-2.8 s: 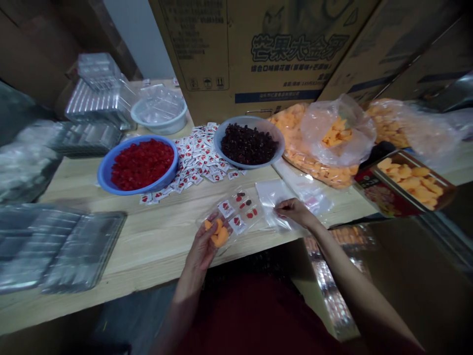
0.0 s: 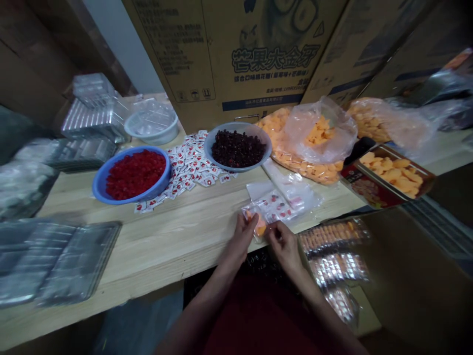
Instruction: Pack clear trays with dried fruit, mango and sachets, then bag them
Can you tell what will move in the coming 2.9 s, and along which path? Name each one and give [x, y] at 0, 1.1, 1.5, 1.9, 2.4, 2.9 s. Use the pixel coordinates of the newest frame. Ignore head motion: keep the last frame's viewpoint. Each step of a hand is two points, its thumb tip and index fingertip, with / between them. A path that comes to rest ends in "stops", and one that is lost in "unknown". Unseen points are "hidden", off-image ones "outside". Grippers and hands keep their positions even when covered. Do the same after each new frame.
clear tray filled with fruit, mango and sachets: [271, 211] [279, 212] [275, 214] [273, 216] [279, 220] [289, 229]
clear plastic bag: [276, 209] [278, 212] [275, 213] [273, 215] [279, 219] [289, 228]
left hand: [257, 216]/[256, 213] [258, 231]/[245, 219] [240, 216]/[242, 215] [238, 237]/[246, 217] [251, 235]/[253, 237] [262, 234]/[261, 231]
right hand: [271, 231]/[269, 235] [271, 240]/[264, 220] [271, 244]/[262, 224] [262, 253]/[254, 231] [274, 257]/[265, 247] [269, 279]/[276, 247]

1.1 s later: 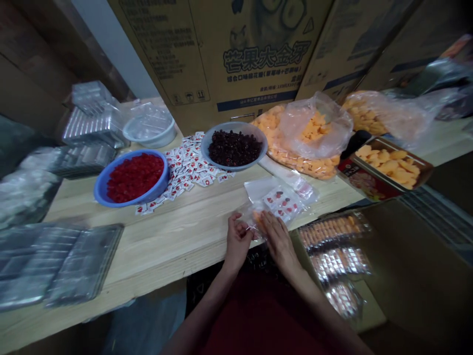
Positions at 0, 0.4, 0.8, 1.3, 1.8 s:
clear tray filled with fruit, mango and sachets: [275, 208] [272, 210] [270, 213] [275, 216] [285, 224]
clear plastic bag: [275, 208] [272, 209] [270, 212] [275, 215] [285, 223]
left hand: [255, 228]/[242, 217] [238, 214]/[240, 213] [236, 235]/[243, 214] [248, 231]/[250, 234] [259, 230]/[257, 227]
right hand: [269, 236]/[260, 216] [269, 240]/[259, 220] [261, 249]/[252, 228] [271, 252]/[261, 243] [266, 274]/[271, 242]

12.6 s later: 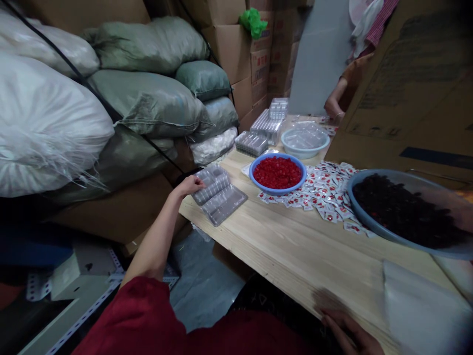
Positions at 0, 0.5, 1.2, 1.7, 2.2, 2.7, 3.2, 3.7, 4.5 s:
clear compartment tray: [211, 181] [212, 182] [289, 220] [314, 266] [311, 255] stops
red dried fruit piece: hidden hidden hidden hidden hidden [286, 171] [349, 259] [354, 259] [362, 259]
dark dried fruit piece: hidden hidden hidden hidden hidden [400, 209] [421, 225] [391, 238] [348, 255]
left hand: [206, 188]/[203, 189] [205, 189]/[204, 190] [268, 223]/[266, 227] [270, 206]/[270, 204] [276, 186]/[276, 183] [280, 171]/[277, 173] [347, 264]/[347, 269] [273, 197]/[273, 198] [287, 178]/[285, 173]

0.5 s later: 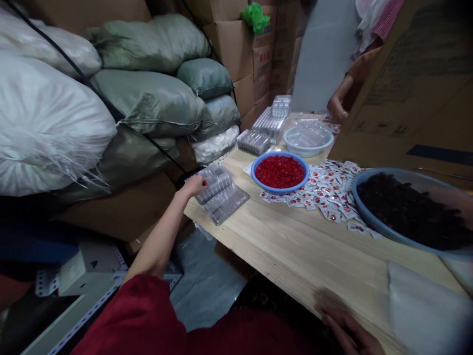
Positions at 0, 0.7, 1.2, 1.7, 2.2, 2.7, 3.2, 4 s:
clear compartment tray: [214, 181] [292, 220] [317, 267] [314, 256] stops
red dried fruit piece: hidden hidden hidden hidden [289, 171] [354, 260] [358, 260] [367, 261]
dark dried fruit piece: hidden hidden hidden hidden [408, 209] [430, 227] [397, 239] [352, 256]
left hand: [207, 188]/[206, 189] [270, 223]/[268, 227] [272, 205]/[272, 204] [279, 185]/[278, 182] [283, 170]/[279, 172] [351, 265]/[351, 270] [276, 197]/[276, 197] [290, 177]/[287, 172]

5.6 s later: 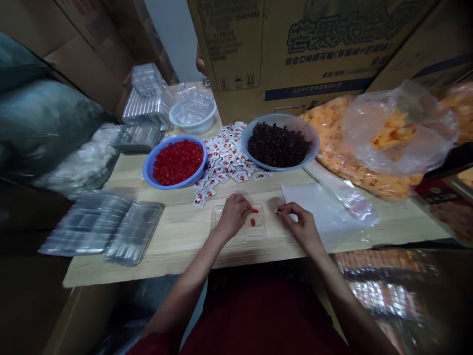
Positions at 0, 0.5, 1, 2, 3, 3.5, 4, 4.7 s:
red dried fruit piece: hidden hidden hidden [227, 198] [254, 229] stops
dark dried fruit piece: [278, 211] [260, 224] stops
white and red sachet: hidden hidden hidden hidden [205, 195] [199, 203] [240, 213] [240, 206]
white and red sachet: hidden hidden hidden hidden hidden [209, 187] [257, 195] [233, 229]
left hand: [252, 210]/[253, 211] [212, 185]/[213, 181] [182, 172]/[182, 169] [223, 197]/[224, 199] [206, 201]/[203, 198] [198, 207]/[201, 205] [241, 215]/[244, 211] [229, 221]/[236, 218]
right hand: [280, 212]/[279, 211] [263, 222]/[257, 221] [266, 232]/[261, 229] [277, 239]/[271, 237] [278, 236]/[273, 228] [211, 196]/[206, 196] [256, 195]/[254, 191] [251, 225]/[246, 222]

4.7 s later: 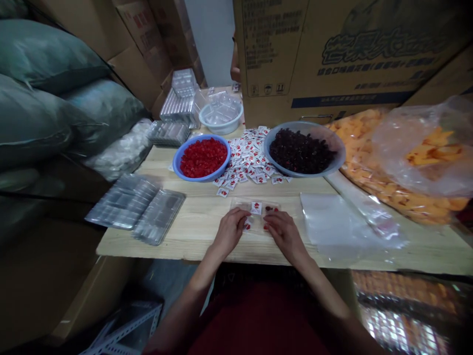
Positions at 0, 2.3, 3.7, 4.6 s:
orange mango pieces: hidden outside [246, 212] [239, 216]
left hand: [246, 217]/[253, 215] [245, 211]/[243, 205] [240, 210]/[240, 203] [237, 218]/[236, 216]
right hand: [267, 224]/[262, 220] outside [246, 212]/[247, 212] [248, 210]/[241, 208]

